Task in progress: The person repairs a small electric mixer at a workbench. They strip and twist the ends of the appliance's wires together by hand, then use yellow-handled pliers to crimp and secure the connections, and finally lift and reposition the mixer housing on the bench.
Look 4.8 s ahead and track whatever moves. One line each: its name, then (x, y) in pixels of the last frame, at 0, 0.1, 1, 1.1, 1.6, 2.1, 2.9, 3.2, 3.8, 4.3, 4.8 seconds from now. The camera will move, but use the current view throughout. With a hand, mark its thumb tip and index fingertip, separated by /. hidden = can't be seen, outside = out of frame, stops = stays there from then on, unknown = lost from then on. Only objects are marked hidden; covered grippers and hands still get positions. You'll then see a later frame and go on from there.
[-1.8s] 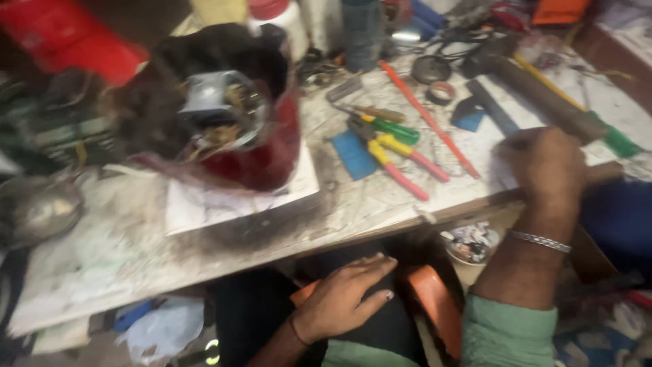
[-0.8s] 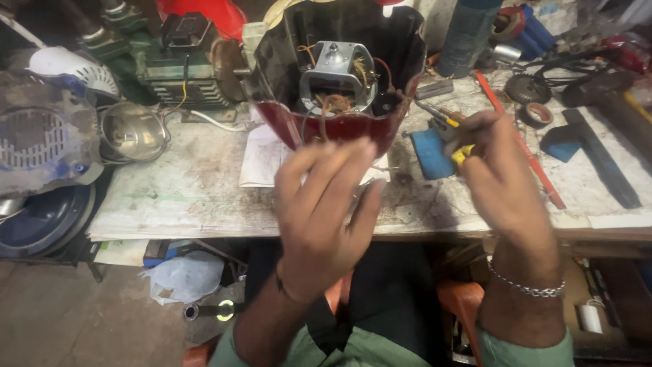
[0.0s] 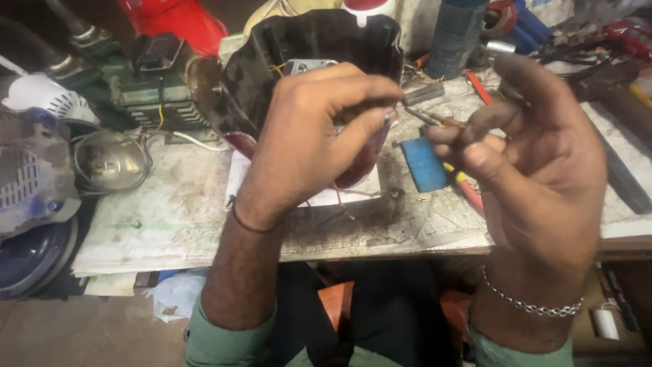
thin flat metal blade: (471, 141) (465, 157) (450, 124) (439, 127) (401, 135) (394, 138) (394, 133) (393, 134) (384, 131) stops
mixer's thin lead wires: hidden hidden hidden hidden (370, 106) (374, 106) (378, 113) (379, 114) (382, 130) stops
left hand: (384, 114)/(396, 92) (381, 115)/(394, 94) (372, 117)/(382, 107) (371, 118)/(381, 110) (371, 119)/(378, 109) (367, 130)/(375, 117) (370, 127)/(378, 117) (369, 127)/(377, 115) (367, 132)/(372, 120) (368, 129)/(376, 118) (370, 122)/(375, 118)
right hand: (472, 149)/(503, 67) (472, 148)/(491, 89) (467, 158)/(482, 135) (457, 145)/(472, 123) (402, 154)/(414, 135) (394, 166)/(408, 151) (401, 160)/(408, 137) (405, 161)/(409, 133) (388, 160)/(396, 143) (384, 159)/(393, 143) (381, 156)/(393, 137)

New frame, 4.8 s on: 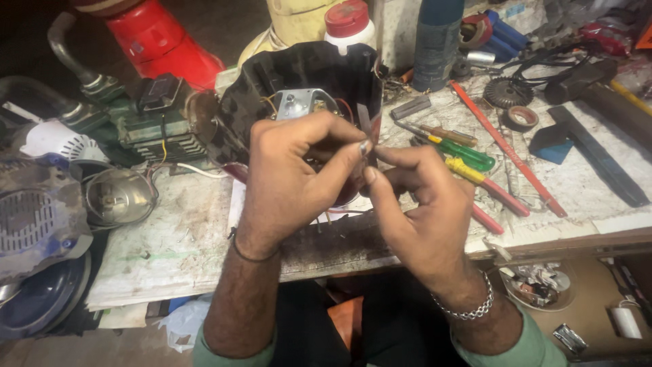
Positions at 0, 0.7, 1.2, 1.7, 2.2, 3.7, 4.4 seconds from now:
thin flat metal blade: (369, 145) (401, 139) (399, 162) (484, 108) (449, 119) (425, 122) (415, 130)
mixer's thin lead wires: (365, 145) (364, 164) (369, 180) (345, 120) (347, 113) (396, 151) (396, 152)
left hand: (357, 141)/(361, 136) (356, 182)/(360, 164) (365, 193)/(366, 166) (347, 138)/(329, 55) (342, 120)/(320, 51) (389, 156)/(390, 141) (386, 157)/(387, 142)
right hand: (372, 171)/(382, 152) (370, 184)/(372, 155) (385, 175)/(388, 171) (459, 136)/(465, 125) (429, 150)/(435, 136) (410, 153)/(413, 145) (409, 155)/(409, 154)

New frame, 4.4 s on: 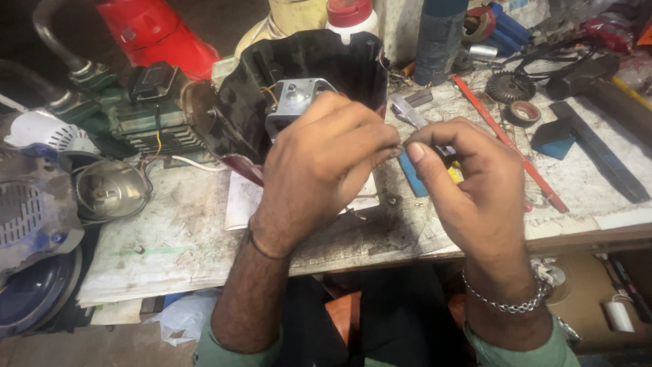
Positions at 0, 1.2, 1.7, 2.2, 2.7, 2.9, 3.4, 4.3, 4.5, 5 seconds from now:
thin flat metal blade: (420, 123) (412, 130) (411, 132) (410, 132) (420, 126) (406, 120) (396, 128) (399, 123) (397, 124) (391, 126)
mixer's thin lead wires: (400, 146) (392, 150) (391, 159) (384, 153) (387, 150) (388, 151) (381, 152) (383, 146) stops
left hand: (391, 151)/(392, 135) (383, 154)/(392, 137) (383, 164)/(388, 148) (372, 154)/(376, 139) (376, 145)/(383, 130) (384, 154)/(381, 139) (389, 149)/(359, 146) (365, 161)/(374, 143) (368, 158)/(377, 137) (360, 161)/(377, 138)
right hand: (414, 149)/(413, 148) (398, 163)/(406, 153) (399, 164)/(405, 153) (398, 167)/(405, 159) (397, 158)/(407, 143) (389, 164)/(398, 138) (388, 163)/(393, 149) (388, 152)/(392, 143) (388, 152)/(392, 143) (386, 157)/(389, 145)

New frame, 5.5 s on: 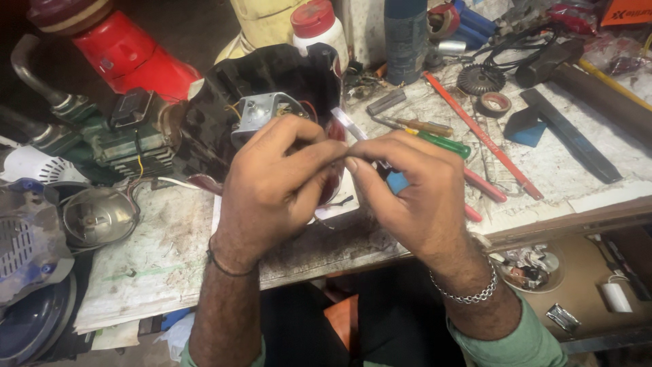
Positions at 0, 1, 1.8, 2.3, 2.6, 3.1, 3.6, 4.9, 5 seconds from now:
thin flat metal blade: (357, 133) (361, 131) (373, 126) (369, 148) (350, 146) (342, 139) (341, 138) (439, 104) (443, 103)
mixer's thin lead wires: (345, 154) (342, 155) (344, 150) (342, 151) (342, 150) (344, 152) (344, 153) (334, 145) (330, 142)
left hand: (330, 168)/(338, 145) (343, 153)/(323, 151) (335, 156)/(332, 150) (336, 158)/(332, 151) (336, 157)/(330, 151) (335, 155)/(332, 147) (333, 155)/(334, 146) (335, 163)/(336, 133) (326, 158)/(338, 108)
right hand: (355, 162)/(355, 150) (356, 158)/(359, 152) (367, 152)/(366, 139) (383, 159)/(392, 126) (365, 161)/(371, 143) (349, 161)/(362, 146) (346, 165)/(359, 146) (396, 144)/(401, 133) (403, 136)/(412, 126)

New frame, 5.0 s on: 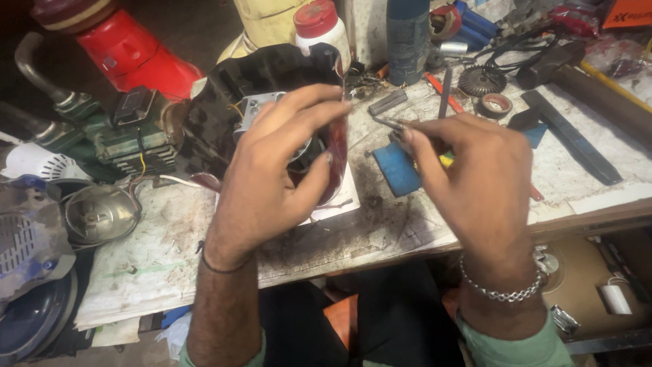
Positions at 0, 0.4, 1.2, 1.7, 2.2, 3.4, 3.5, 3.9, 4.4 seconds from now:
thin flat metal blade: (444, 104) (405, 111) (384, 121) (391, 124) (397, 118) (395, 125) (391, 125) (379, 143) (390, 130)
mixer's thin lead wires: (332, 141) (348, 143) (357, 160) (364, 160) (359, 162) (359, 171) (356, 171) (362, 175) (357, 146)
left hand: (328, 157)/(340, 108) (329, 151)/(346, 131) (348, 168)/(354, 151) (347, 167)/(356, 152) (346, 164)/(353, 155) (342, 170)/(355, 160) (343, 170)/(354, 161) (349, 173)/(355, 163) (349, 150)/(357, 132)
right hand: (405, 136)/(413, 126) (366, 171)/(386, 128) (364, 164)/(371, 155) (371, 168)/(377, 158) (370, 168)/(379, 153) (368, 180)/(384, 158) (365, 180)/(380, 154) (371, 181)/(383, 169) (402, 147)/(404, 112)

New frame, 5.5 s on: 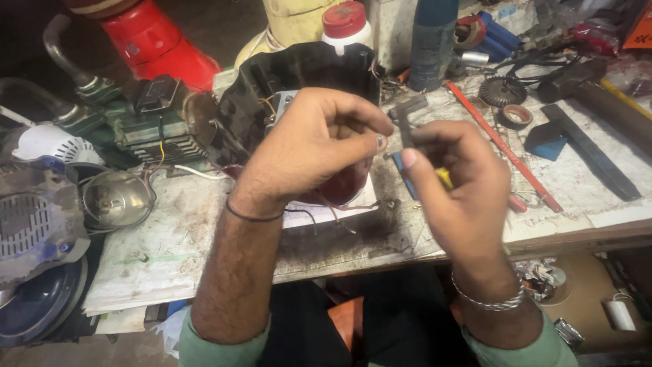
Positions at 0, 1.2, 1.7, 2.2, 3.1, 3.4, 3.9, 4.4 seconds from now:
thin flat metal blade: (407, 141) (411, 142) (417, 141) (420, 133) (401, 157) (432, 128) (417, 122) (389, 129)
left hand: (379, 141)/(387, 134) (378, 152)/(395, 139) (377, 152)/(394, 138) (373, 154)/(392, 137) stops
right hand: (408, 154)/(419, 132) (416, 141)/(420, 119) (416, 140)/(418, 120) (416, 141)/(420, 123) (414, 145)/(414, 129) (434, 136)/(441, 120) (408, 146)/(409, 116) (400, 152)/(395, 124)

